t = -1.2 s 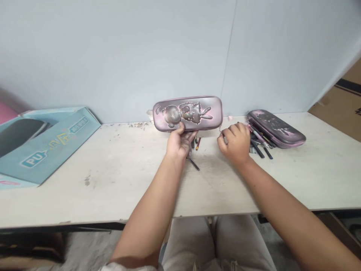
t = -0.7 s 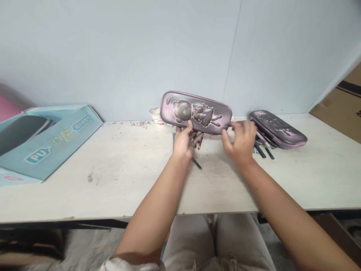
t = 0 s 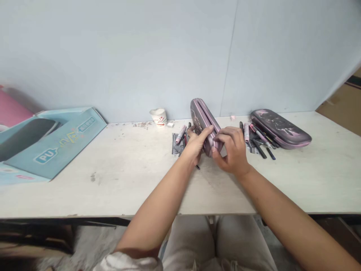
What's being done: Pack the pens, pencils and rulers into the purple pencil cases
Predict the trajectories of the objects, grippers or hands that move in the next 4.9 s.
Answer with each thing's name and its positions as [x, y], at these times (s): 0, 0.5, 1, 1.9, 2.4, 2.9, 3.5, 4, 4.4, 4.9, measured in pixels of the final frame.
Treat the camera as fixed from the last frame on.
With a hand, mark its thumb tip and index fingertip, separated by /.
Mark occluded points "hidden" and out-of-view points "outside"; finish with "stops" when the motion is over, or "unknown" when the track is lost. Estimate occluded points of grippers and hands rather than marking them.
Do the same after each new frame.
purple pencil case with embossed figure and pink lining: [205, 125] [215, 131] [223, 132] [233, 135] [238, 135] stops
thick pale pink marker: [180, 135] [180, 135] [180, 135] [180, 128] [179, 125] [194, 134] [191, 129] [174, 140] stops
left hand: [210, 125]/[199, 125] [204, 128]/[205, 130] [206, 135]/[205, 123] [196, 130]/[192, 124] [183, 130]/[182, 132] [198, 127]/[203, 139] [197, 124]/[200, 134] [170, 124]/[177, 129] [171, 124]/[178, 129] [173, 124]/[179, 129]
right hand: [214, 148]/[214, 140] [226, 139]/[227, 139] [245, 140]/[242, 139] [245, 129]/[241, 125] [198, 122]/[196, 118] unknown

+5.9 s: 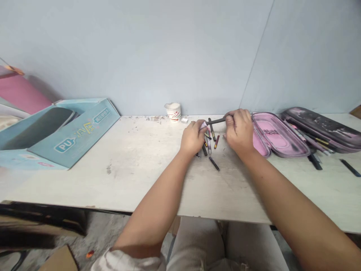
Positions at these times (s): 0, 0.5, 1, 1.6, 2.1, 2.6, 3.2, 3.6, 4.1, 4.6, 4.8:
thick pale pink marker: [202, 126] hidden hidden [221, 128] [220, 129] [211, 122] [191, 131] [194, 131] [194, 132] [201, 124] [241, 112]
left hand: [206, 128]/[207, 123] [214, 131]/[220, 119] [207, 125]/[207, 120] [224, 132]/[224, 128] [223, 130]/[222, 132] [214, 118]/[214, 127] [179, 115]/[194, 121] [181, 114]/[196, 121] [182, 114]/[197, 121] [193, 109]/[205, 116] [249, 109]/[250, 112]
right hand: [229, 117]/[224, 120] [226, 118]/[226, 124] [226, 135]/[225, 137] [231, 120]/[232, 114] [225, 123]/[226, 121] [226, 126]/[216, 122] [215, 135]/[205, 143] [215, 134]/[205, 144] [214, 136]/[206, 144] [211, 138]/[213, 138] [246, 128]/[248, 128]

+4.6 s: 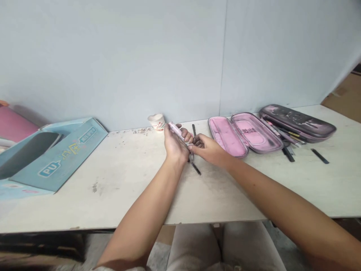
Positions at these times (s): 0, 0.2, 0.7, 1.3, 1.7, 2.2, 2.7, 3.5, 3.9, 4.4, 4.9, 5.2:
thick pale pink marker: [179, 134] [214, 119] [261, 127] [262, 134] stops
thick black pen: hidden hidden [186, 150] [186, 150] [178, 145] [212, 136] [258, 127] [257, 133] [257, 136] stops
white pen with pink top: hidden hidden [191, 145] [191, 145] [191, 145] [191, 145] [191, 145] [191, 145] [189, 142] [189, 135] [182, 140] [196, 136]
left hand: [168, 121]/[180, 126] [217, 116]/[221, 117] [259, 152]/[250, 139] [180, 146]/[180, 145] [181, 145]/[180, 148] [213, 138]/[216, 138] [254, 134]/[249, 133] [186, 139]/[187, 138] [186, 142]/[187, 146] unknown
right hand: [188, 147]/[192, 145] [220, 133]/[223, 132] [263, 131]/[271, 129] [204, 155]/[204, 151] [183, 153]/[188, 147] [217, 144]/[217, 141] [259, 130]/[263, 130] [229, 134]/[230, 132] [187, 147]/[194, 143] [192, 137]/[193, 126] [192, 141]/[191, 150] [202, 136]/[202, 135]

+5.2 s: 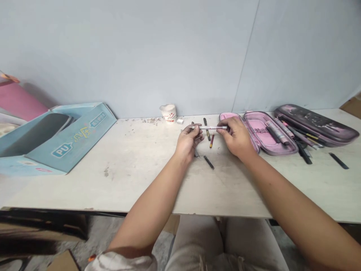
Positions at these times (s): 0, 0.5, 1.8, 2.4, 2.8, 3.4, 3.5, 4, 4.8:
white pen with pink top: [212, 128] [211, 129] [202, 145] hidden hidden [207, 149] [207, 149] [215, 127] [217, 134]
short black pencil lead tube: [209, 162] [209, 162] hidden [221, 125] [216, 130] [204, 125] [198, 120] [202, 121] hidden
left hand: [199, 126]/[199, 126] [203, 128]/[201, 128] [196, 124]/[190, 129] [216, 135]/[216, 131] [214, 138]/[217, 133] [204, 133]/[206, 130] [200, 130]/[201, 127] [199, 131]/[202, 127] [206, 138]/[209, 132]
right hand: [218, 128]/[218, 128] [224, 126]/[222, 128] [205, 154]/[209, 151] [228, 120]/[225, 124] [222, 128]/[220, 126] [205, 132]/[206, 118] [205, 134]/[208, 120] [222, 129]/[220, 128] [227, 123]/[228, 135]

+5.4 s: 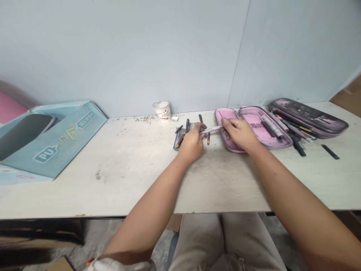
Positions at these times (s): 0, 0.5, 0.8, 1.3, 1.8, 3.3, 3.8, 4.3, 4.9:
white pen with pink top: [212, 129] [211, 130] [212, 131] [215, 125] [194, 120] [267, 103] [266, 120] [265, 124] [264, 128]
slim dark pen: [178, 131] [178, 131] [178, 131] [178, 131] [178, 131] [178, 131] [178, 131] [185, 130] [194, 128]
left hand: [202, 136]/[206, 129] [201, 136]/[206, 127] [201, 136]/[205, 128] [202, 129]/[206, 123] [201, 124]/[205, 129] [262, 118]/[261, 125] [263, 131]/[260, 130] [184, 126]/[180, 125] [192, 128]/[195, 134]
right hand: [221, 122]/[221, 129] [219, 125]/[219, 128] [219, 124]/[221, 132] [224, 117]/[231, 134] [213, 128]/[213, 133] [263, 108]/[258, 113] [265, 122]/[270, 120] [240, 123]/[241, 120] [194, 125]/[193, 127]

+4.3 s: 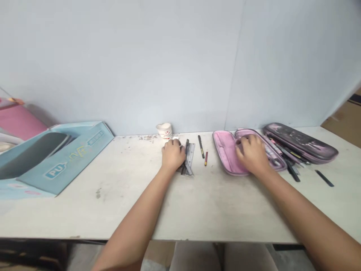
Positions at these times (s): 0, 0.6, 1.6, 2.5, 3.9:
slim dark pen: [185, 149] [194, 149] [260, 146] hidden hidden
short red pencil: [179, 160] [179, 160] [179, 160] [180, 152] [216, 146]
small white pencil sharpener: [176, 137] [176, 137] [176, 137] [176, 137] [191, 135]
left hand: [185, 147]/[182, 145] [192, 150]/[195, 155] [263, 157]/[257, 150] [179, 156]/[181, 158] [193, 138]/[193, 135]
right hand: [237, 146]/[239, 143] [194, 148]/[194, 149] [265, 150]/[270, 149] [191, 155]/[192, 155] [217, 150]/[215, 148]

